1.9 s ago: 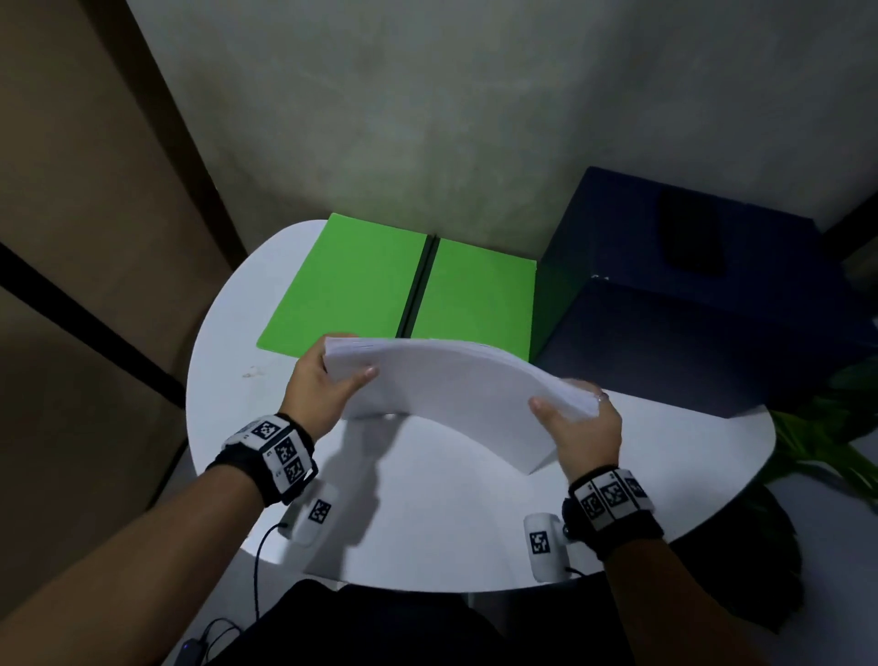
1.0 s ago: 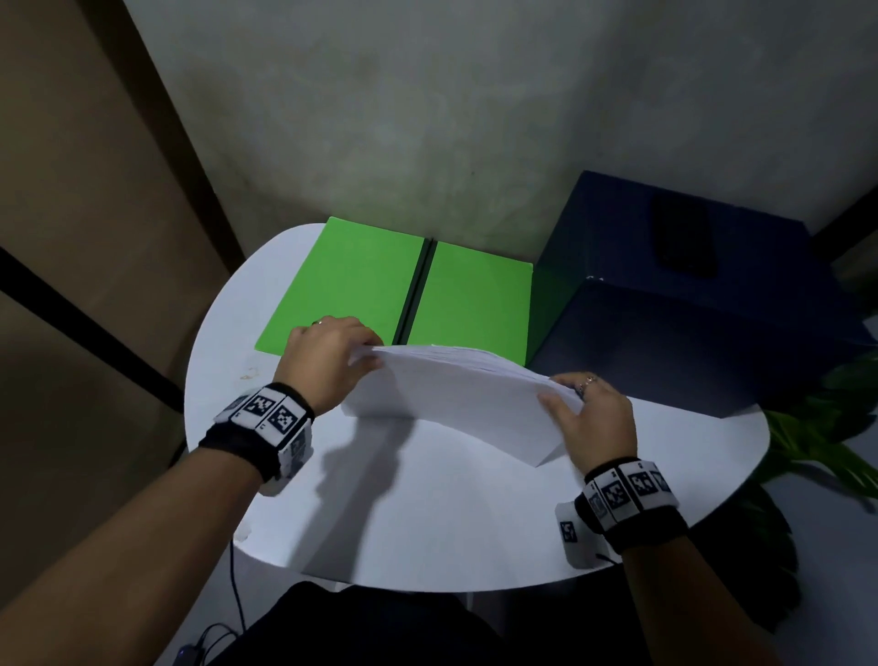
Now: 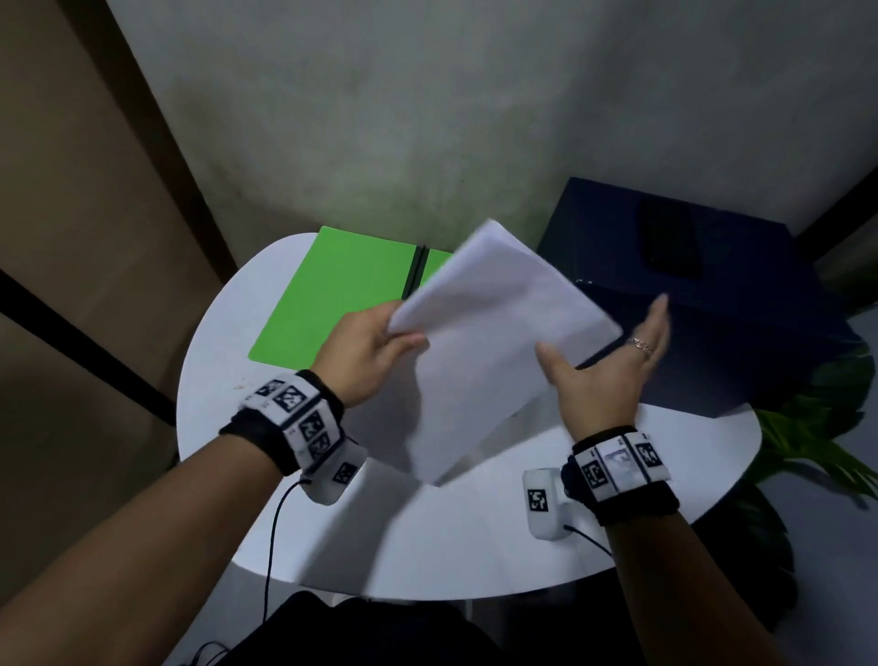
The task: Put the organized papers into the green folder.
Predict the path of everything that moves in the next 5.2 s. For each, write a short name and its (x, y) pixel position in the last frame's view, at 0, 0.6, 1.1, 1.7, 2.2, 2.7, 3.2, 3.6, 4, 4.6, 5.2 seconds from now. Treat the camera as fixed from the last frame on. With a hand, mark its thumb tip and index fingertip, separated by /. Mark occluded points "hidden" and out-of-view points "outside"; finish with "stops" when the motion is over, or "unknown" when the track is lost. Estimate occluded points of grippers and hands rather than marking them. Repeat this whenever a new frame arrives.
stack of white papers: (473, 350) (465, 365) (468, 360) (458, 363) (450, 366) (474, 348) (473, 355) (459, 391) (436, 434) (453, 365) (445, 371)
green folder with black spine: (401, 291) (401, 291) (401, 291) (401, 291) (401, 291) (366, 286) (354, 293) (314, 397) (328, 406) (365, 406) (374, 414)
left hand: (421, 334)/(417, 328) (401, 313)/(389, 297) (428, 338)/(402, 308) (414, 350)/(399, 332) (365, 332)/(348, 332) (330, 347)/(262, 309) (295, 294)/(284, 265) (232, 346)/(239, 298) (242, 343)/(248, 316) (238, 386)/(215, 365) (381, 344)/(373, 326)
right hand: (541, 344)/(645, 296) (520, 348)/(553, 322) (494, 378)/(516, 370) (488, 375)/(512, 355) (484, 356)/(491, 342) (498, 342)/(509, 333) (503, 342)/(512, 328) (498, 370)/(510, 356) (477, 427)/(491, 429) (501, 359)/(507, 332) (496, 363)/(498, 331)

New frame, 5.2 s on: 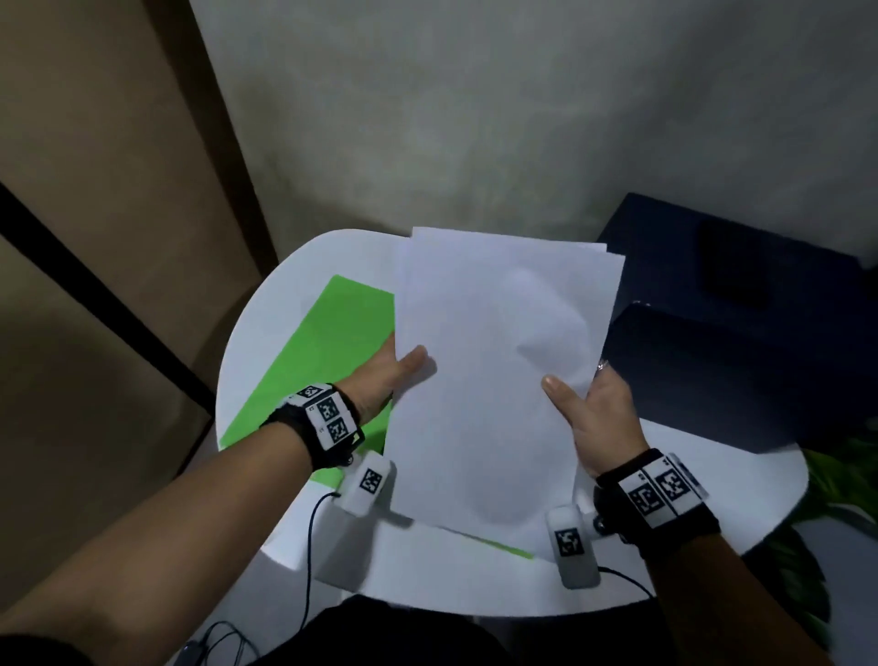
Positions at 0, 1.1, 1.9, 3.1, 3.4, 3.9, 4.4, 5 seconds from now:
stack of white papers: (494, 384) (520, 318) (509, 374) (520, 380) (524, 377) (534, 357) (503, 378) (462, 420)
green folder with black spine: (343, 364) (343, 364) (343, 364) (343, 364) (343, 364) (408, 403) (397, 392) (407, 385)
left hand: (437, 353)/(419, 330) (445, 302)/(438, 275) (450, 287)/(448, 251) (483, 369)/(472, 345) (492, 323)/(467, 290) (352, 400)/(295, 359) (301, 378)/(271, 343) (310, 337)/(312, 296)
right hand: (548, 381)/(553, 349) (573, 364)/(587, 340) (574, 350)/(599, 311) (542, 405)/(566, 391) (538, 410)/(561, 395) (561, 376)/(582, 352) (536, 373)/(553, 363) (496, 396)/(536, 401)

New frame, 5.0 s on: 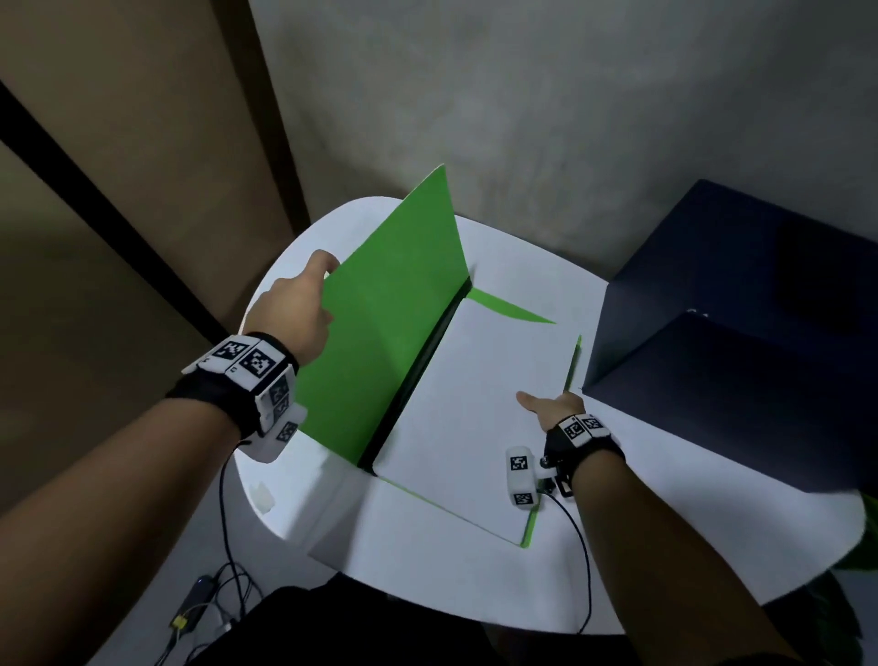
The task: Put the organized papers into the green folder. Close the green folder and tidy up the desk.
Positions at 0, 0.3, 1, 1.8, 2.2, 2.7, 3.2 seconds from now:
green folder with black spine: (418, 373) (418, 375) (454, 369) (489, 399) (489, 412) (494, 377) (530, 336)
left hand: (322, 312)/(328, 268) (325, 310)/(332, 266) (436, 369)/(466, 322) (548, 463)/(541, 411) (415, 408)/(408, 373) (439, 378)/(424, 369) (473, 341)/(464, 325)
right hand: (516, 393)/(560, 402) (523, 384)/(568, 394) (543, 398)/(544, 399) (553, 440)/(537, 458) (521, 465)/(533, 452) (540, 454)/(571, 438) (551, 426)/(570, 412)

